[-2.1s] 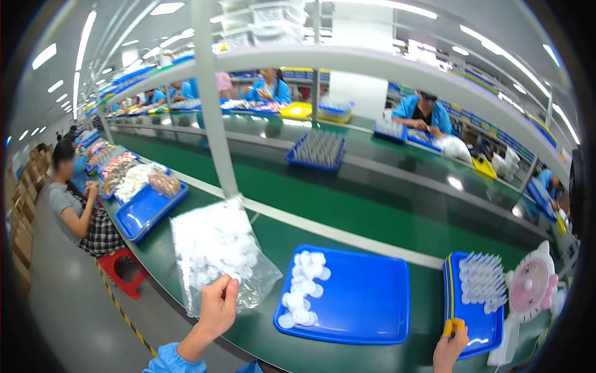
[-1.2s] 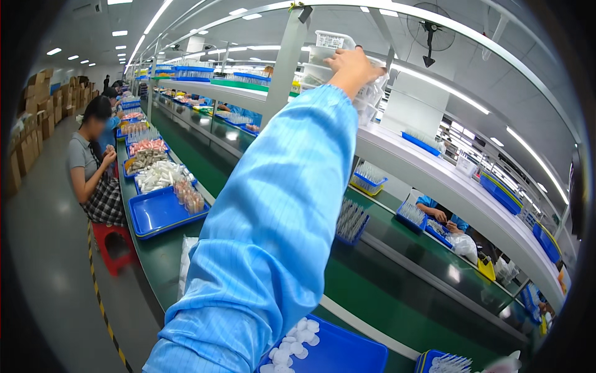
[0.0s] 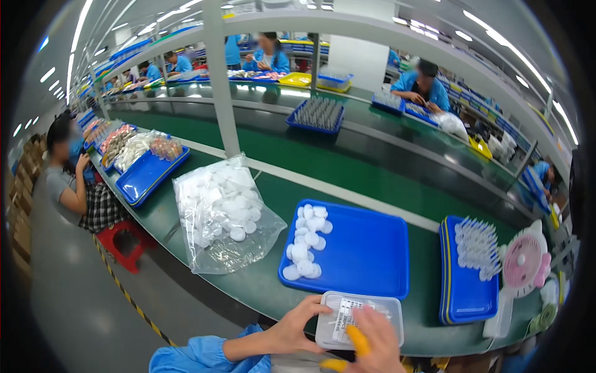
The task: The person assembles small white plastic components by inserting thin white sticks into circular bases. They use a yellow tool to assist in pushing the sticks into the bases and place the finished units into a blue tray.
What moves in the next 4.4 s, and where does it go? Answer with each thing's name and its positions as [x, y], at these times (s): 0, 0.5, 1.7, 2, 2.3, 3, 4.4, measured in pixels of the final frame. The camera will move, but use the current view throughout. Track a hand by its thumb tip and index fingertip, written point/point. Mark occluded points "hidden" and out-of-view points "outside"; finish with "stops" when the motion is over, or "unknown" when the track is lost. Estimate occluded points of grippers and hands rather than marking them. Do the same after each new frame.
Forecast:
clear plastic box: [359, 324] [355, 319] [353, 323] [328, 305] [330, 304] [365, 336] [375, 242]
clear plastic lid with label: [359, 320] [355, 317] [458, 362] outside hidden hidden hidden
pile of thin white sticks: hidden hidden [337, 321] [319, 299] [323, 298] [354, 337] [371, 250]
left hand: [325, 349]/[333, 309] [320, 345]/[318, 285] [332, 294]/[333, 291] [320, 281]/[321, 277] [329, 285]/[327, 279] [337, 329]/[327, 332] [357, 275]/[359, 271]
right hand: [326, 362]/[347, 324] [335, 340]/[332, 320] [463, 372]/[471, 362] unknown

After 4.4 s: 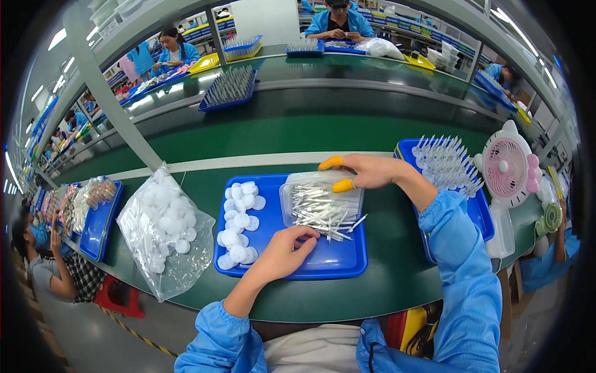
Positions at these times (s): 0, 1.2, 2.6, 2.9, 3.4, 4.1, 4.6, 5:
clear plastic box: [322, 200] [320, 184] [317, 177] [315, 180] [311, 171] [318, 172] [314, 188] [333, 153]
pile of thin white sticks: [322, 209] [324, 239] [315, 237] stops
white foam liner: hidden hidden [313, 183] [310, 176] [298, 146] [234, 165] [230, 177] [201, 178]
left hand: [314, 242]/[317, 237] [310, 211]/[310, 189] [307, 220]/[307, 204] [299, 204]/[302, 192] [283, 161]/[275, 162] [224, 178]/[238, 173] [221, 184]/[234, 178] [225, 180]/[229, 180]
right hand: [335, 190]/[322, 168] [345, 174]/[322, 156] [332, 167]/[318, 158] [330, 172]/[318, 164] [338, 134]/[323, 143] [325, 159]/[323, 147] [341, 205]/[330, 175] [355, 141]/[351, 136]

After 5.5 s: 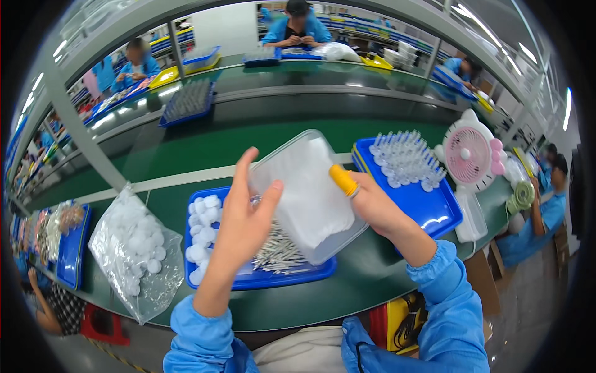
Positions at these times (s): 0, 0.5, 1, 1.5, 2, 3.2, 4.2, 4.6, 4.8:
clear plastic box: [309, 196] [412, 184] [464, 207] [468, 211] stops
pile of thin white sticks: [279, 250] [279, 250] [279, 250] [279, 250] [280, 216] [279, 208] stops
white foam liner: [307, 194] [424, 183] [463, 203] hidden hidden hidden [469, 212] stops
left hand: [265, 184]/[251, 158] [341, 209]/[328, 179] [237, 240]/[242, 238] [258, 283]/[253, 285] [271, 288]/[269, 284] [223, 272]/[226, 261] [348, 310]/[343, 302] [353, 314]/[345, 308] [351, 313]/[344, 307]
right hand: [328, 181]/[316, 182] [431, 223]/[431, 204] [466, 205]/[465, 210] [411, 217]/[410, 209] [303, 249]/[305, 247] [291, 281]/[278, 262] [353, 346]/[355, 337] [360, 344]/[359, 341] outside/[358, 369]

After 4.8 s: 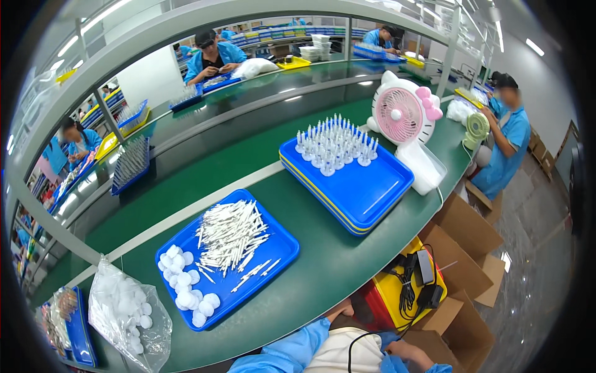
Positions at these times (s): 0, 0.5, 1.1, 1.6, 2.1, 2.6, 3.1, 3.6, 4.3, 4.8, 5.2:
black smartphone: hidden hidden hidden hidden [425, 317] [283, 306] [273, 302] [273, 304] [252, 304] stops
white circular base: hidden hidden hidden hidden hidden hidden hidden [210, 298] [212, 300] [211, 275] [233, 274]
left hand: [351, 306]/[342, 303] [355, 306]/[348, 302] [348, 309]/[343, 305] [339, 305]/[336, 299] [332, 295]/[332, 290] [288, 364]/[292, 356] [192, 331]/[184, 322] [188, 324]/[176, 310] [211, 304]/[202, 288] [207, 278]/[200, 275] [223, 271]/[220, 261]
right hand: [383, 359]/[382, 354] [378, 326]/[373, 323] [366, 330]/[368, 326] [362, 345]/[366, 340] [446, 322]/[447, 314] [327, 296]/[309, 284] [306, 328]/[288, 317] [310, 315]/[299, 285] [280, 270]/[264, 266] [276, 265]/[270, 262] [255, 278]/[238, 262]

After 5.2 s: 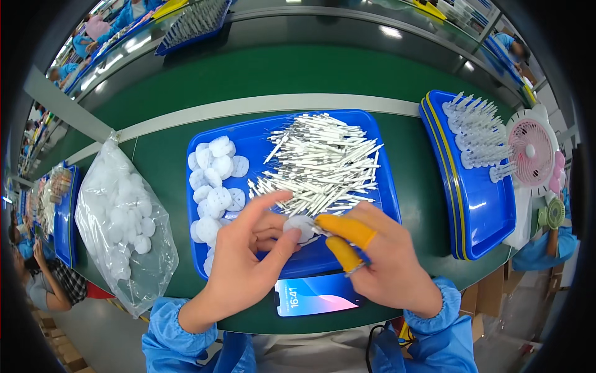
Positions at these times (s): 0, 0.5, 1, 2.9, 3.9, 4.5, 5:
white circular base: [299, 228] [283, 225] [295, 232] [295, 233] [278, 219] [293, 230] [297, 237]
thin white stick: [318, 230] [316, 234] [309, 232] [307, 237] [295, 244] [314, 247] [304, 248]
thin white stick: hidden hidden hidden hidden [319, 230] [309, 233] [305, 243]
left hand: [295, 232]/[295, 211] [285, 228]/[288, 218] [293, 242]/[289, 231] [293, 243]/[289, 233] [278, 228]/[275, 218] [292, 242]/[289, 230] [295, 250]/[292, 236]
right hand: [339, 260]/[328, 230] [338, 270]/[330, 241] [332, 263]/[320, 238] [329, 263]/[315, 240] [348, 249]/[336, 232] [341, 262]/[324, 238] [325, 259]/[310, 240]

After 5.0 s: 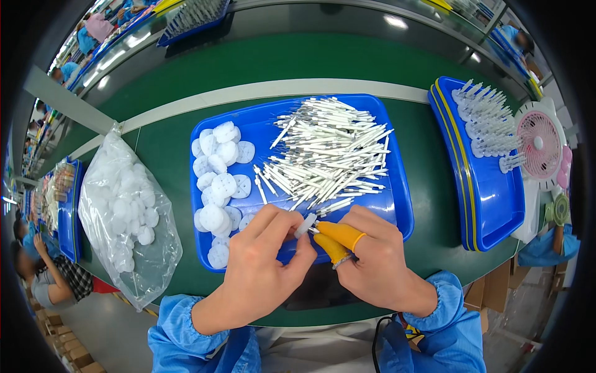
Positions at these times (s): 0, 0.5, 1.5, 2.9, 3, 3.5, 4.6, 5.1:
white circular base: [305, 225] [294, 209] [286, 221] [279, 215] stops
thin white stick: [314, 236] [304, 237] [293, 243] [283, 229] stops
thin white stick: [315, 230] [314, 233] [299, 238] [294, 226] stops
left hand: [304, 238]/[301, 224] [292, 218]/[290, 207] [301, 231]/[291, 216] [319, 259]/[337, 242] [321, 265]/[341, 248] [320, 281]/[330, 267] [329, 257]/[328, 248] [338, 273]/[348, 248]
right hand: [335, 248]/[319, 228] [377, 235]/[366, 225] [362, 231]/[352, 213] [327, 260]/[337, 235] [325, 264]/[335, 237] [316, 284]/[306, 247] [339, 242]/[334, 225] [336, 262]/[335, 251]

